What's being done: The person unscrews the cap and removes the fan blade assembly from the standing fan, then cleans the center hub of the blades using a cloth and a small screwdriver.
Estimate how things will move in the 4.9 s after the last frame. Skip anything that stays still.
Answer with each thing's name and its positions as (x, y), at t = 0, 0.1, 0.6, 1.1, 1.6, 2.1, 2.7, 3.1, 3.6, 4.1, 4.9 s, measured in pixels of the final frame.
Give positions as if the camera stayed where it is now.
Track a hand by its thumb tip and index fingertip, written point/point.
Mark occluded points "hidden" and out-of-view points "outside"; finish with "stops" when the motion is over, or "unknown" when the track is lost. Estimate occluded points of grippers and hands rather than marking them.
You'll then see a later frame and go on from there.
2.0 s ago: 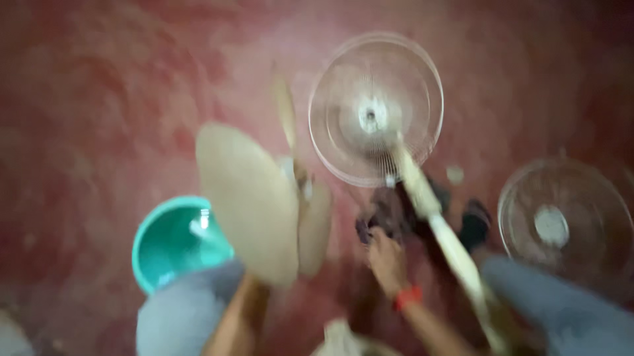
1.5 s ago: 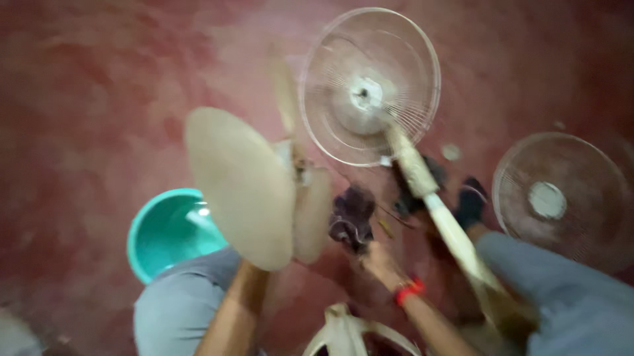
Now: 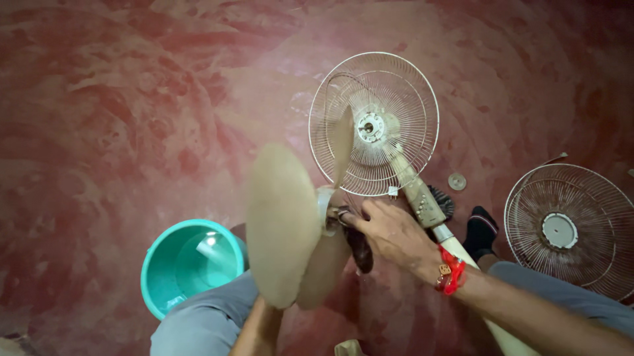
beige three-blade fan propeller: (325, 212) (331, 209) (331, 203) (320, 203) (331, 196) (339, 206) (309, 207) (338, 204) (341, 193) (325, 196) (330, 193)
dark plaid cloth: (359, 242) (355, 228) (348, 221) (338, 234) (345, 247) (362, 246) (389, 230) (372, 221) (364, 222) (357, 223) (328, 214)
left hand: (300, 224)/(313, 214) (298, 217)/(309, 205) (307, 211)/(316, 197) (322, 225)/(336, 214) (295, 234)/(311, 223) (303, 241)/(318, 230) (300, 225)/(315, 213) (314, 224)/(329, 215) (318, 220)/(314, 205) (322, 202)/(309, 201) (326, 214)/(315, 202)
right hand: (365, 232)/(346, 213) (365, 227)/(345, 215) (357, 235)/(340, 224) (337, 242)/(329, 216) (340, 235)/(330, 218) (357, 222)/(358, 227) (399, 220)/(395, 202) (361, 254)/(369, 243) (374, 232)/(381, 239) (352, 242)/(361, 244) (330, 221)/(331, 199)

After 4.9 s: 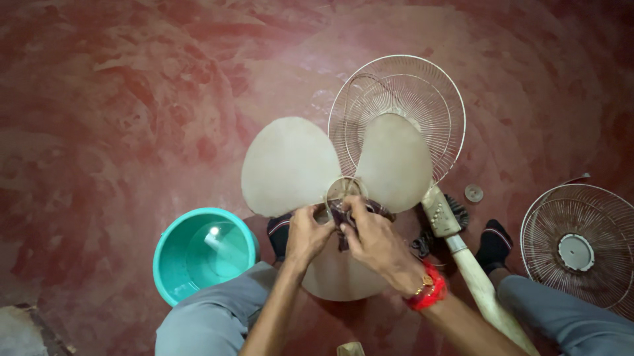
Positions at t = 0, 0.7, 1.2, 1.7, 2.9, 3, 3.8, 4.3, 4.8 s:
beige three-blade fan propeller: (345, 196) (338, 197) (337, 188) (337, 191) (341, 199) (339, 199) (343, 209) (338, 221) (354, 224)
dark plaid cloth: (344, 218) (357, 205) (362, 213) (378, 216) (359, 195) (358, 192) (359, 209) (360, 221) (376, 221)
left hand: (339, 217)/(329, 204) (326, 211)/(321, 207) (336, 208)/(320, 199) (337, 211)/(325, 201) (339, 214)/(324, 204) (340, 214)/(325, 203) (338, 223)/(323, 210) (333, 224)/(321, 224) (346, 233)/(334, 226)
right hand: (345, 225)/(347, 203) (322, 213)/(329, 194) (358, 213)/(371, 201) (387, 206)/(387, 194) (347, 186)/(339, 167) (349, 185)/(347, 162) (352, 193)/(347, 175) (428, 223)/(425, 224) (404, 257)/(406, 261)

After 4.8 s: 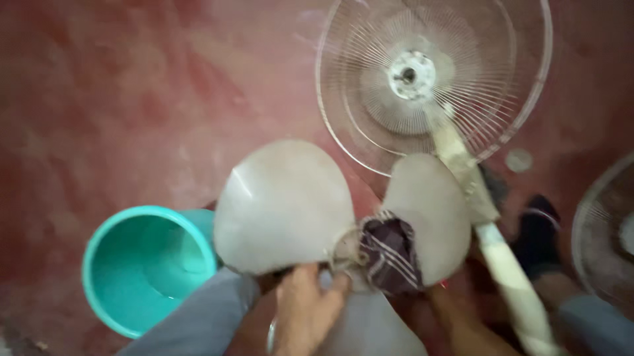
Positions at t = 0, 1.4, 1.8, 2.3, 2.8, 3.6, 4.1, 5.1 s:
beige three-blade fan propeller: (357, 257) (357, 268) (359, 266) (349, 265) (356, 290) (360, 279) (349, 264) (349, 259)
dark plaid cloth: (389, 254) (385, 266) (395, 264) (376, 294) (381, 289) (374, 287) (407, 259) (438, 272)
small yellow screwdriver: hidden (378, 250) (381, 267) hidden hidden (375, 257) (412, 257) (457, 264)
left hand: (344, 276)/(327, 254) (349, 268)/(330, 261) (348, 267)/(330, 263) (339, 265)/(320, 270) (353, 287)/(331, 295) (354, 278)/(328, 278) (337, 264)/(314, 267) (331, 252)/(310, 254)
right hand: (419, 247)/(420, 250) (390, 267)/(385, 270) (377, 291)/(383, 272) (388, 289)/(380, 254) (388, 254)/(401, 253) (381, 275)/(383, 268) (415, 283)/(422, 267) (447, 266)/(461, 246)

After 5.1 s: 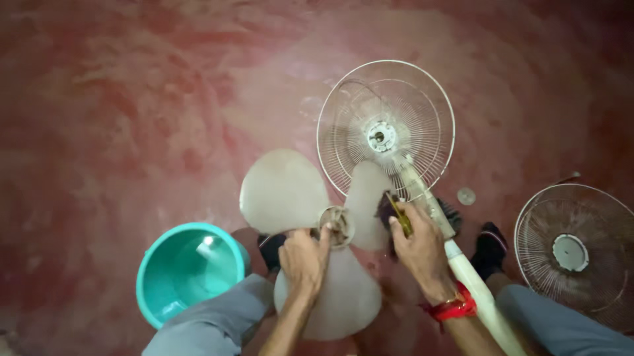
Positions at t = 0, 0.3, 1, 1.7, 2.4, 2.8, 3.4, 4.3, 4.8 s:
beige three-blade fan propeller: (336, 226) (335, 220) (340, 224) (348, 230) (355, 228) (351, 226) (350, 225) (346, 220) (349, 220)
dark plaid cloth: (388, 218) (397, 217) (406, 211) (357, 251) (361, 236) (365, 226) (362, 215) (358, 214) (369, 212)
small yellow screwdriver: (400, 216) (361, 234) (357, 209) (347, 190) hidden hidden (362, 227) hidden hidden
left hand: (324, 219)/(310, 228) (329, 226)/(315, 223) (332, 219)/(324, 219) (342, 229)/(332, 223) (348, 235)/(340, 226) (335, 227)/(328, 230) (336, 229)/(334, 220) (335, 227)/(331, 227) (334, 226)/(330, 226)
right hand: (392, 212)/(399, 200) (356, 235)/(358, 220) (346, 220)/(347, 200) (341, 225)/(344, 207) (361, 219)/(372, 206) (395, 206)/(392, 181) (361, 232)/(357, 222) (353, 218)/(355, 214) (353, 219)/(355, 215)

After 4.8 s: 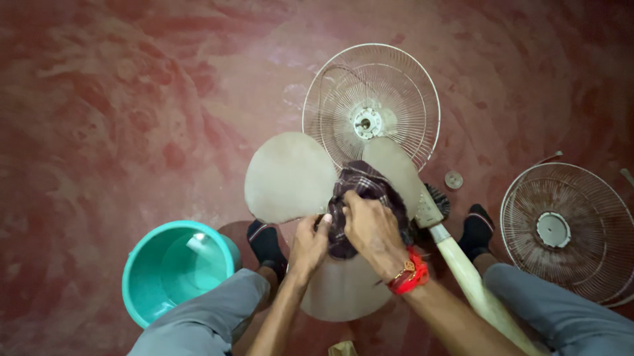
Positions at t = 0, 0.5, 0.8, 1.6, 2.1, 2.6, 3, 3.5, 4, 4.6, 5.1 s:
beige three-blade fan propeller: (342, 210) (340, 210) (340, 211) (346, 216) (343, 208) (316, 205) (334, 199) (342, 205) (342, 208) (340, 208) (343, 219)
dark plaid cloth: (361, 201) (350, 210) (350, 210) (362, 228) (364, 204) (395, 210) (381, 193) (366, 211) (363, 213) (356, 214) (352, 236)
small yellow screwdriver: hidden (335, 205) hidden hidden (361, 200) (421, 210) (341, 216) (380, 217) (390, 217) hidden hidden
left hand: (326, 216)/(322, 217) (322, 218)/(318, 217) (324, 219)/(321, 219) (329, 225)/(324, 225) (329, 218)/(325, 214) (304, 210)/(296, 208) (313, 202)/(313, 211) (328, 203)/(321, 205) (324, 208)/(318, 217) (337, 215)/(320, 214) (333, 220)/(318, 218)
right hand: (345, 208)/(347, 204) (339, 208)/(337, 203) (341, 211)/(336, 206) (362, 206)/(366, 210) (349, 208)/(366, 202) (406, 206)/(412, 200) (339, 216)/(333, 197) (389, 225)/(378, 201) (388, 219)/(382, 206) (368, 216)/(361, 203) (363, 223)/(357, 219)

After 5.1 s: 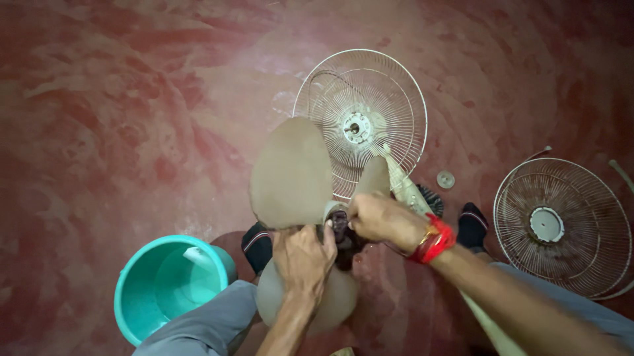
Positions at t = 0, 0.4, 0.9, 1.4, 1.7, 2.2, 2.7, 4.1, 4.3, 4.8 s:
beige three-blade fan propeller: (335, 221) (334, 217) (345, 235) (337, 227) (329, 205) (292, 190) (310, 193) (346, 215) (349, 217) (359, 217)
dark plaid cloth: (346, 237) (341, 232) (365, 267) (352, 262) (374, 232) (384, 205) (416, 252) (393, 251) (389, 276) (366, 245)
small yellow screwdriver: hidden hidden hidden (381, 266) (389, 235) (424, 212) (432, 222) (420, 233) (439, 285) (405, 193)
left hand: (325, 222)/(310, 220) (325, 218)/(310, 221) (338, 224)/(323, 232) (323, 216)/(314, 231) (299, 203)/(300, 219) (269, 197)/(275, 216) (289, 194)/(283, 207) (344, 219)/(321, 220) (338, 216)/(323, 227) (332, 211)/(331, 222)
right hand: (355, 224)/(349, 220) (357, 223)/(352, 214) (372, 242)/(375, 250) (390, 261)/(382, 264) (371, 248)/(378, 238) (404, 210)/(405, 196) (416, 222)/(420, 213) (403, 254)/(409, 241) (426, 294)/(417, 271) (377, 202)/(401, 182)

